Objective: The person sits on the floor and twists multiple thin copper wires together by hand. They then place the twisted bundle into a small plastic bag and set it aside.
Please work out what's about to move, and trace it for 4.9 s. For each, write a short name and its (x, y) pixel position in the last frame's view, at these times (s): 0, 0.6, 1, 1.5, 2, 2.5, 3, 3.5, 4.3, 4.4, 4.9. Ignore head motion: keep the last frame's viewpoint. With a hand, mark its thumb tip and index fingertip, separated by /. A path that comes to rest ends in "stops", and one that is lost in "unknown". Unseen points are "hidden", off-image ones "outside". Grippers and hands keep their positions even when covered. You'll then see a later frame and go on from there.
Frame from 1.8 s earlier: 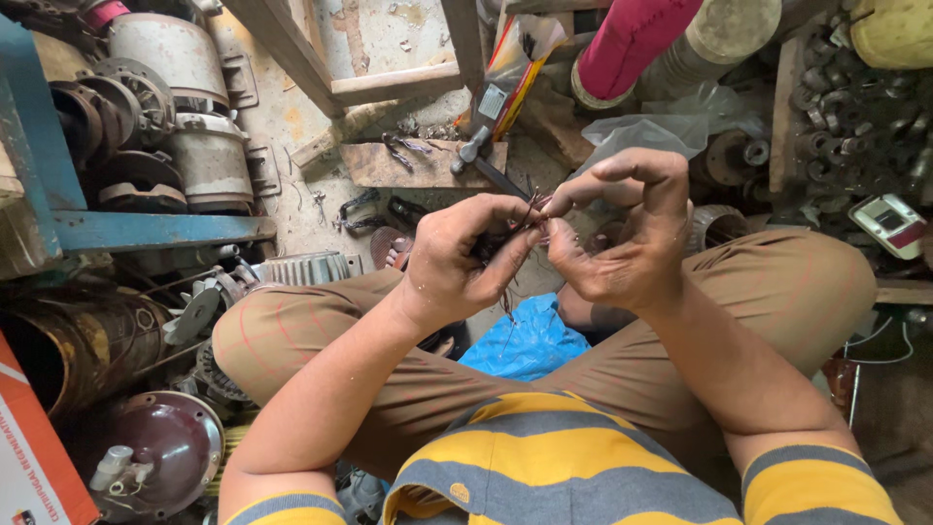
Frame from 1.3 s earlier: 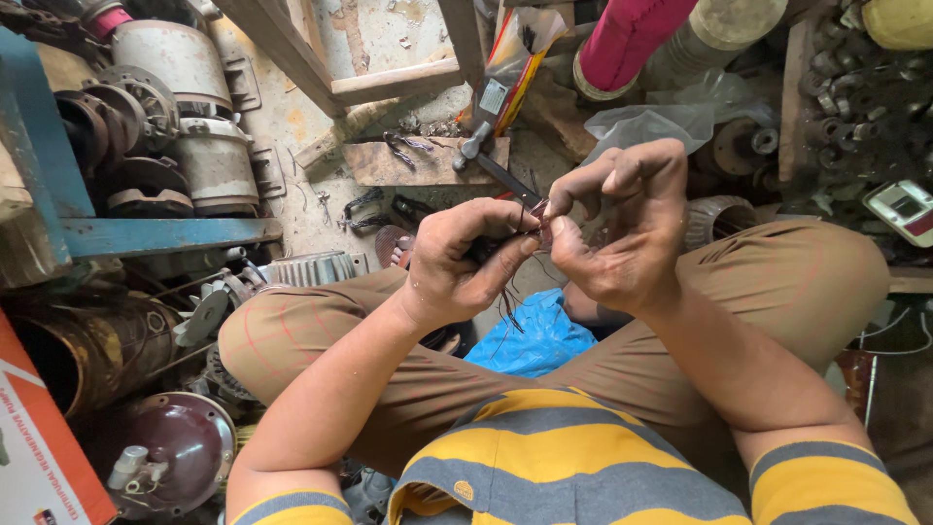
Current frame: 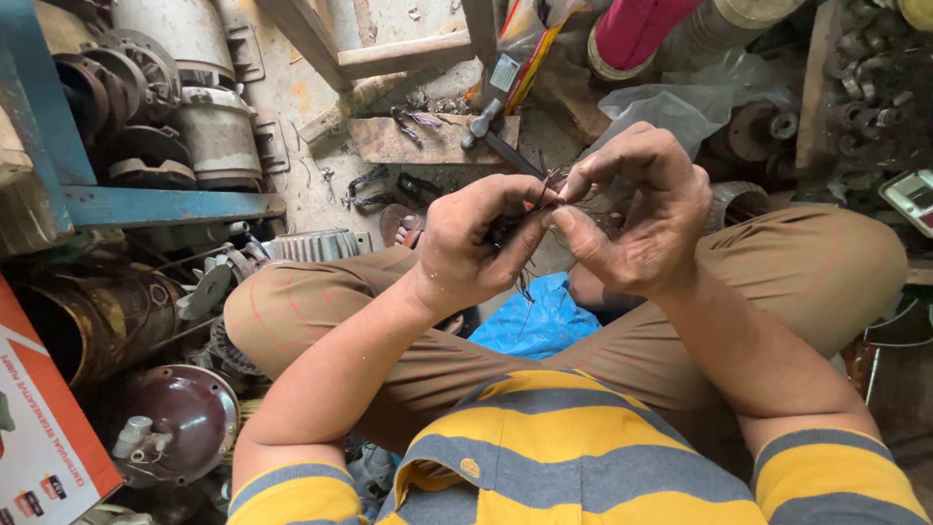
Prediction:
thin copper wire bundle: (539, 216) (540, 215) (538, 215) (545, 221) (546, 210) (548, 206) (546, 211) (547, 208) (553, 202) (553, 203) (555, 209)
left hand: (549, 217)/(541, 191) (543, 208)/(546, 186) (540, 220)/(540, 199) (537, 241)/(527, 224) (534, 229)/(523, 213) (540, 224)/(529, 208) (529, 228)/(526, 210) (534, 225)/(532, 206) (549, 211)/(556, 192) (548, 211)/(556, 193) (548, 220)/(553, 208)
right hand: (568, 210)/(595, 167) (593, 173)/(603, 149) (562, 206)/(613, 161) (549, 230)/(624, 206) (545, 219)/(620, 200) (545, 217)/(623, 232) (544, 210)/(618, 207) (547, 207)/(613, 200) (556, 184)/(603, 149) (557, 185)/(601, 151) (567, 194)/(585, 171)

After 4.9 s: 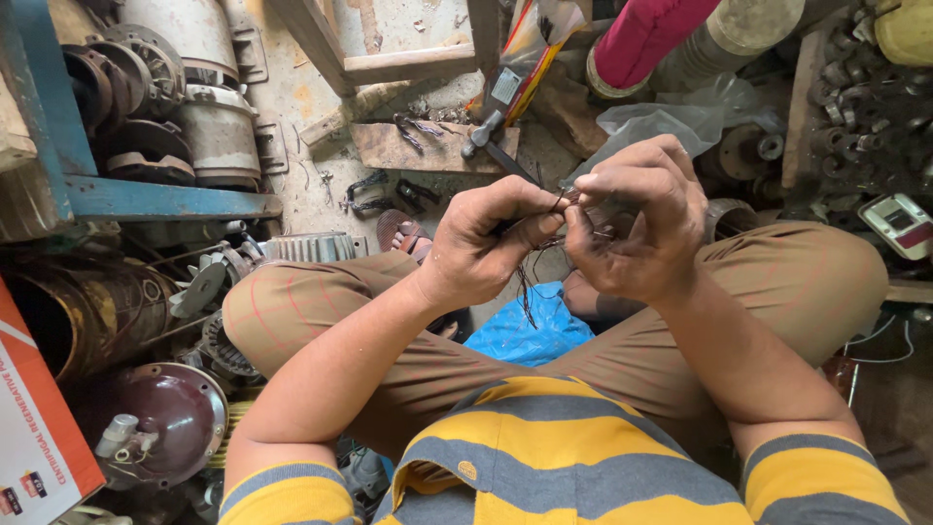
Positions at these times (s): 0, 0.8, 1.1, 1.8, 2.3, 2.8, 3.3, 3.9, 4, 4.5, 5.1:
thin copper wire bundle: (561, 216) (546, 227) (544, 230) (546, 213) (530, 188) (517, 167) (514, 198) (510, 174) (506, 173) (502, 136) (526, 147)
left hand: (553, 226)/(559, 214) (543, 238)/(549, 222) (534, 237)/(537, 226) (532, 214)/(533, 208) (527, 206)/(514, 199) (529, 185)/(508, 162) (541, 209)/(518, 185) (505, 150)/(493, 126) (497, 137)/(482, 120) (518, 119)/(487, 87) (538, 134)/(520, 98)
right hand: (573, 202)/(594, 179) (562, 211)/(577, 206) (561, 212)/(581, 193) (562, 198)/(564, 162) (458, 284)/(500, 153) (516, 193)/(519, 162) (523, 229)/(504, 248) (527, 177)/(524, 163) (537, 165)/(523, 149) (515, 178)/(513, 141) (537, 170)/(539, 111)

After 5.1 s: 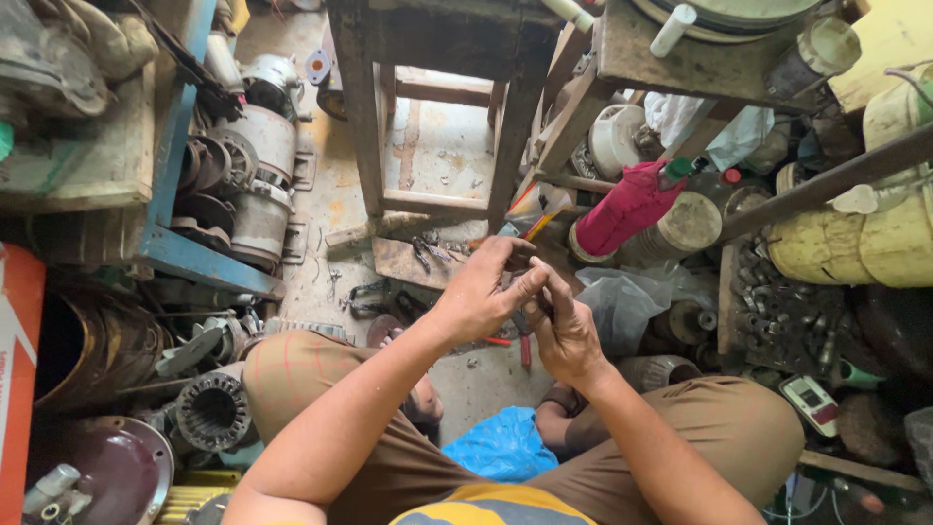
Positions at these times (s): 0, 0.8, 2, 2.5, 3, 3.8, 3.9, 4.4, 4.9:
thin copper wire bundle: (528, 284) (543, 288) (643, 315) (687, 369) (665, 410) hidden hidden hidden hidden
translucent plastic bag: (620, 306) (620, 306) (612, 299) (661, 319) (575, 356) (504, 381) (484, 374) (461, 343) (491, 341)
short wire scraps: (432, 252) (432, 252) (432, 252) (432, 252) (432, 252) (432, 252) (432, 252) (425, 245) (544, 271)
left hand: (539, 276)/(525, 250) (536, 277)/(552, 293) (612, 284)/(609, 286) (609, 326)/(637, 291) (569, 391)/(608, 335) (493, 418)/(522, 353) (495, 415)/(523, 351) (479, 384)/(495, 322) (468, 377)/(487, 314)
right hand: (533, 303)/(542, 261) (538, 313)/(565, 257) (633, 327)/(635, 313) (695, 391)/(683, 365) (643, 436)/(631, 414) (505, 410)/(511, 401) (520, 413)/(529, 390) (422, 261)/(423, 236) (565, 287)/(563, 269)

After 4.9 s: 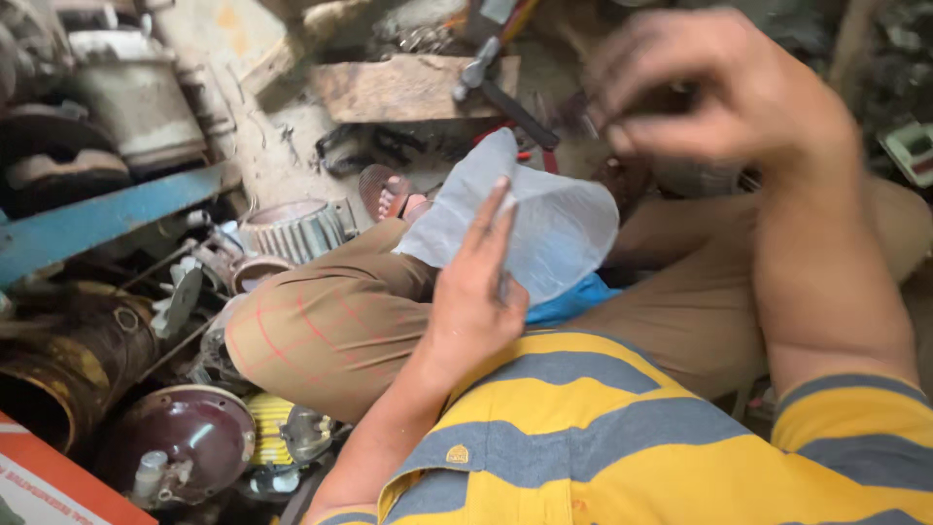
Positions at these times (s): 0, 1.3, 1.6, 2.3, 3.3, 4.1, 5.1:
translucent plastic bag: (522, 226) (594, 202) (609, 178) (533, 169) (574, 135) (628, 115) (645, 119)
bunch of dark wire coils: (367, 146) (367, 146) hidden hidden hidden hidden (376, 189)
left hand: (504, 282)/(512, 202) (438, 191)/(396, 134) (471, 197)/(511, 109) (474, 138)/(499, 96) outside (155, 95)/(216, 74) (64, 152)/(108, 180)
right hand: (624, 147)/(620, 120) (551, 181)/(590, 122) (623, 152)/(585, 118) (581, 129)/(625, 74) (537, 154)/(572, 97) (546, 102)/(629, 64) (330, 155)/(294, 128)

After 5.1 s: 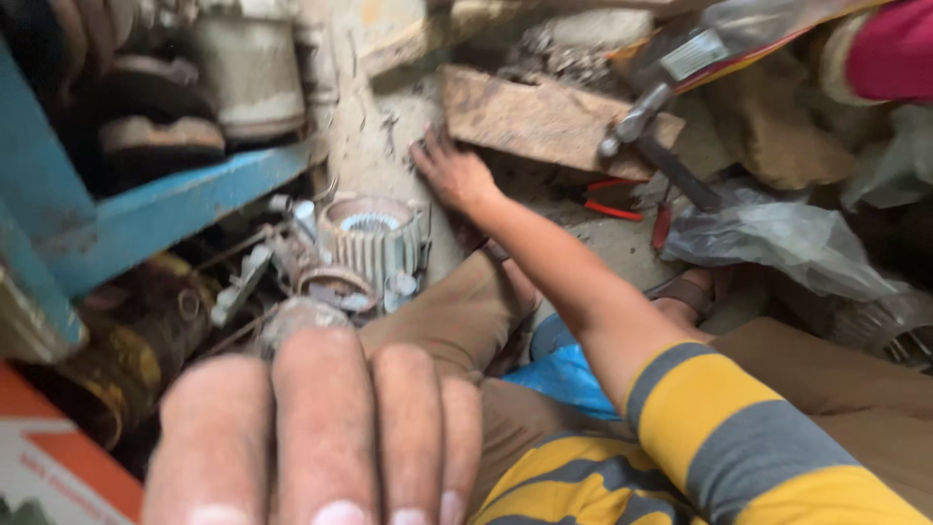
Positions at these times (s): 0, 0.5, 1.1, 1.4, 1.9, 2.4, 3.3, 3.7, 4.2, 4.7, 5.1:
yellow and red plastic packet: (729, 41) (729, 41) (802, 59) (856, 146) (642, 316) (636, 269) (627, 256) (646, 246) (631, 246) (632, 245) (624, 238)
bunch of dark wire coils: (459, 211) (617, 131) (854, 71) (925, 237) (736, 469) (782, 406) (797, 411) (718, 347) (704, 339) (691, 331) (712, 329)
left hand: (193, 479)/outside (158, 466)/(347, 445) (512, 145)/(639, 116) (559, 151)/(679, 168) (589, 371)/(674, 275) (589, 270)/(645, 224) (606, 240)/(662, 212) (624, 238)/(679, 214) (623, 232)/(680, 223) (597, 233)/(662, 215) (584, 230)/(633, 201)
right hand: (423, 166)/(395, 129) (587, 162)/(631, 77) (799, 39)/(788, 2) outside (778, 474)/(752, 405) (801, 397)/(770, 358) (796, 431)/(811, 354) (708, 384)/(736, 347) (684, 329)/(721, 292) (652, 363)/(724, 323) (705, 369)/(745, 347)

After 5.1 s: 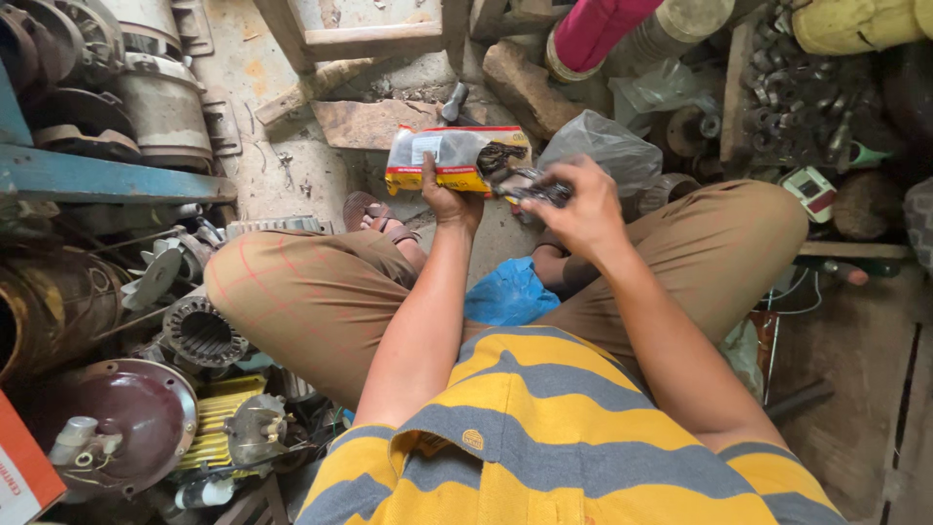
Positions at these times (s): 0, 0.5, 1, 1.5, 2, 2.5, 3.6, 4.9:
yellow and red plastic packet: (458, 159) (459, 154) (459, 155) (455, 160) (416, 158) (457, 133) (465, 189) (465, 189)
bunch of dark wire coils: (522, 178) (522, 172) (514, 166) (491, 153) hidden hidden hidden hidden
left hand: (416, 138)/(443, 115) (416, 136)/(450, 108) (420, 135)/(457, 107) (424, 138)/(462, 115) (392, 133)/(428, 106) (480, 107)/(520, 113) (430, 114)/(402, 52) (481, 163)/(486, 134)
right hand: (528, 207)/(546, 182) (528, 193)/(540, 170) (521, 188)/(532, 169) (474, 173)/(477, 152) (401, 151)/(383, 92) (417, 165)/(428, 104) (719, 364)/(722, 367) unknown

